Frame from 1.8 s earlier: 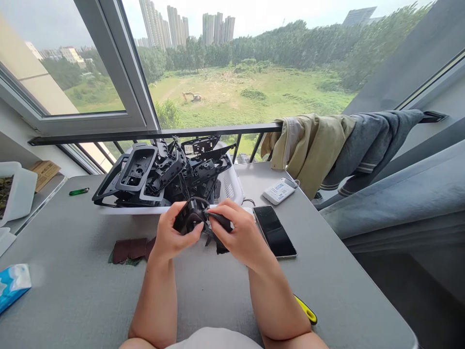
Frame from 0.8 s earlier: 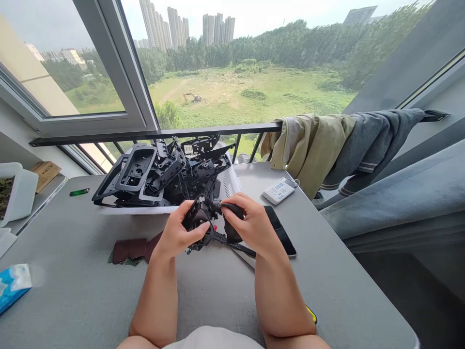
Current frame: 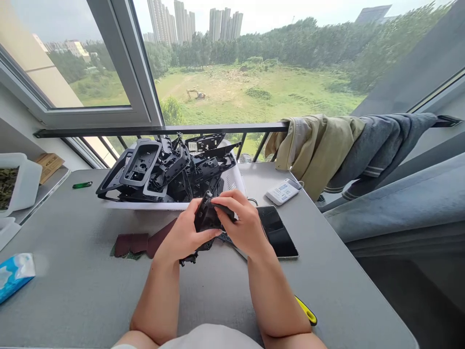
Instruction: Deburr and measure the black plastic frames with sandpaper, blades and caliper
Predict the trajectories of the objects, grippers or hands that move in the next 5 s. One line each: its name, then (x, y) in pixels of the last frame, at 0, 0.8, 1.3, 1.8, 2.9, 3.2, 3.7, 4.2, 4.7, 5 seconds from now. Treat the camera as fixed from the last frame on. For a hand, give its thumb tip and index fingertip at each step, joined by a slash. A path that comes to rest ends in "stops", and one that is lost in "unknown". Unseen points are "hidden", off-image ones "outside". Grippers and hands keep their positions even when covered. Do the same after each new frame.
black plastic frame: (204, 221) (200, 229) (201, 230) (202, 230) (202, 233) (203, 233) (200, 233) (201, 228) (194, 213) (194, 223)
black sandpaper piece: (226, 214) (218, 224) (221, 227) (223, 223) (223, 218) (229, 216) (234, 220) (229, 228) (223, 242) (230, 247)
left hand: (219, 229)/(211, 209) (213, 222)/(211, 200) (212, 225)/(211, 200) (213, 224)/(211, 199) (214, 228)/(212, 201) (215, 229)/(214, 202) (213, 230)/(209, 201) (211, 220)/(202, 197) (203, 219)/(189, 200) (186, 213)/(184, 194)
right hand: (220, 206)/(210, 205) (214, 219)/(199, 219) (218, 223)/(204, 224) (221, 216)/(207, 215) (221, 213)/(206, 209) (227, 209)/(211, 207) (230, 209)/(215, 207) (225, 217)/(212, 212) (218, 224)/(206, 221) (223, 226)/(213, 225)

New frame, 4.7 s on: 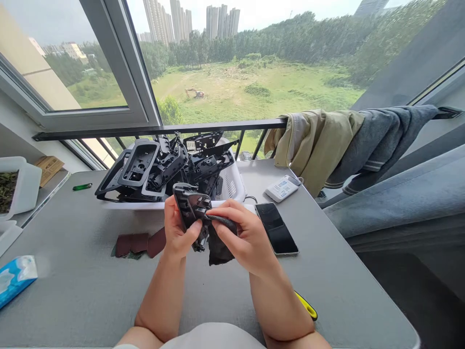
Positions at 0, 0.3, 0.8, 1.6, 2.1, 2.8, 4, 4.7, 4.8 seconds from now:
black plastic frame: (192, 211) (192, 221) (197, 228) (197, 226) (197, 228) (192, 225) stops
black sandpaper piece: (220, 239) (228, 244) (227, 226) (227, 227) (225, 228) (221, 266) (219, 256) (209, 250) (214, 245)
left hand: (201, 218)/(186, 199) (184, 212)/(182, 193) (197, 208)/(195, 198) (187, 196)/(187, 193) (196, 196)/(189, 192) (191, 195)/(180, 195) (195, 194)/(188, 195) (188, 192)/(181, 194) (182, 191)/(176, 193)
right hand: (216, 222)/(203, 219) (220, 223)/(210, 223) (222, 218)/(208, 215) (219, 216)/(208, 215) (217, 215)/(207, 213) (204, 240)/(201, 245) (205, 236)/(202, 241) (200, 235)/(198, 239) (208, 224)/(206, 229)

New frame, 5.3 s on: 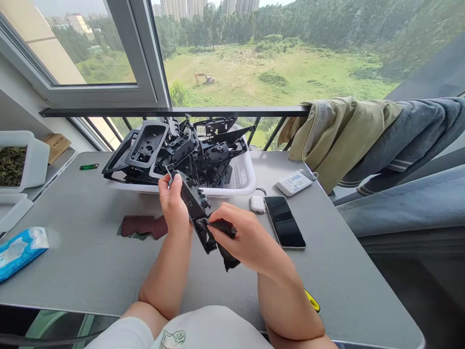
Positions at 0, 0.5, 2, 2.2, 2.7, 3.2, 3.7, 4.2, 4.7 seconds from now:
black plastic frame: (195, 207) (190, 202) hidden (197, 208) (208, 207) (207, 202) (217, 210) (200, 201) hidden
black sandpaper piece: (226, 243) (220, 243) (226, 226) (238, 220) (242, 224) (244, 246) (254, 235) (233, 238) (241, 235)
right hand: (210, 226)/(211, 231) (208, 223)/(204, 226) (218, 209)/(214, 213) (231, 197)/(229, 201) (236, 193)/(234, 195) (226, 215)/(227, 221) (239, 206)/(237, 211) (223, 214)/(221, 220) (227, 211)/(227, 216)

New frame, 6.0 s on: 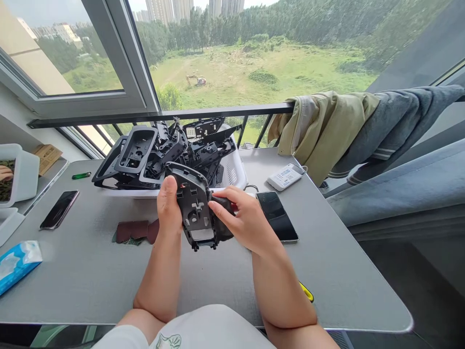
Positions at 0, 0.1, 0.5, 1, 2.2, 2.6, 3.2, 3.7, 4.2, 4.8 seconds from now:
black plastic frame: (195, 206) (196, 206) (189, 203) (182, 202) (171, 199) (168, 199) (170, 202) (166, 200) (166, 198) (175, 200)
black sandpaper piece: (224, 219) (225, 221) (236, 224) (229, 233) (214, 222) (200, 236) (225, 219) (223, 244) (222, 241) (240, 241)
left hand: (170, 176)/(182, 183) (171, 176)/(183, 182) (162, 170)/(176, 180) (152, 175)/(162, 177) (132, 185)/(146, 183) (129, 187)/(140, 182) (133, 185)/(141, 181) (124, 187)/(135, 179) (122, 185)/(140, 180) (137, 182)/(147, 185)
right hand: (213, 202)/(210, 204) (214, 203)/(211, 205) (224, 206)/(219, 207) (219, 217)/(215, 220) (209, 215)/(204, 219) (199, 226)/(193, 234) (218, 207)/(216, 211) (212, 219)/(212, 225) (212, 216)/(210, 221) (220, 217)/(221, 223)

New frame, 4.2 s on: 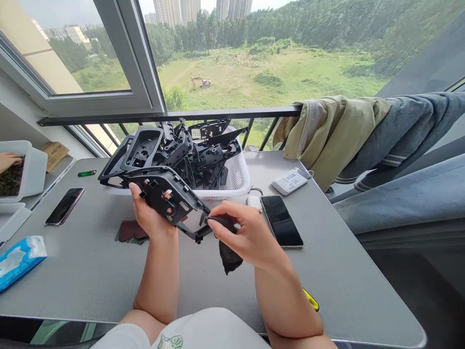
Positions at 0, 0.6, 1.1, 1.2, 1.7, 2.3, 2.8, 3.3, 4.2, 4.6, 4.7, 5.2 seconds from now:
black plastic frame: (170, 199) (179, 201) (173, 199) (175, 199) (176, 199) (182, 213) (185, 252) (187, 262) (192, 270) (192, 272) (192, 271) (193, 232)
black sandpaper piece: (228, 244) (246, 244) (216, 240) (206, 244) (212, 237) (232, 211) (236, 214) stops
black caliper: (221, 224) (221, 224) (221, 224) (221, 224) (221, 224) (221, 224) (221, 228) (225, 231) (213, 243) (213, 243) (213, 243) (227, 238)
left hand: (127, 184)/(145, 180) (143, 182)/(152, 184) (141, 188)/(141, 184) (144, 188)/(145, 186) (142, 187)/(142, 184) (150, 183)/(157, 186) (184, 215)/(188, 223) (194, 228)/(195, 231) (202, 236)/(205, 237) (203, 236)/(206, 237) (202, 235)/(206, 237) (173, 217)/(176, 215)
right hand: (216, 218)/(214, 223) (225, 220)/(225, 226) (202, 226)/(199, 230) (197, 228)/(194, 233) (203, 227)/(199, 230) (232, 208)/(229, 207) (230, 232)/(228, 221) (228, 230)/(226, 217) (216, 249)/(216, 237) (217, 250)/(216, 237) (217, 248)/(216, 236) (231, 241)/(228, 231)

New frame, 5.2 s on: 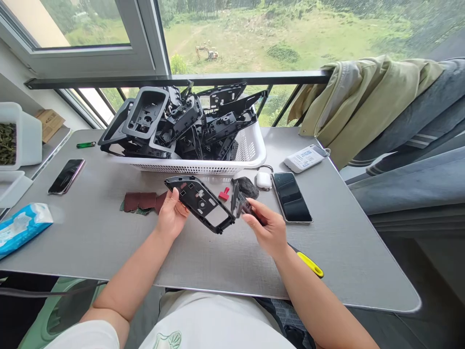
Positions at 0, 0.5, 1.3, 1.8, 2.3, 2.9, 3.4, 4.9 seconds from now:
black plastic frame: (201, 203) (199, 204) (207, 203) (204, 199) (204, 198) (199, 205) (186, 214) hidden
black caliper: (243, 205) (228, 218) (237, 203) (237, 201) (235, 201) (234, 203) (233, 204) (250, 209)
left hand: (180, 187)/(183, 186) (181, 207)/(187, 199) (199, 207)/(198, 196) (198, 207)/(195, 197) (198, 208)/(196, 197) (208, 224)/(203, 217) (208, 224)/(201, 214) unknown
right hand: (241, 213)/(237, 203) (228, 227)/(225, 217) (239, 211)/(238, 204) (241, 209)/(238, 202) (240, 211)/(235, 202) (238, 210)/(233, 203) (234, 214)/(230, 207) (253, 210)/(235, 199)

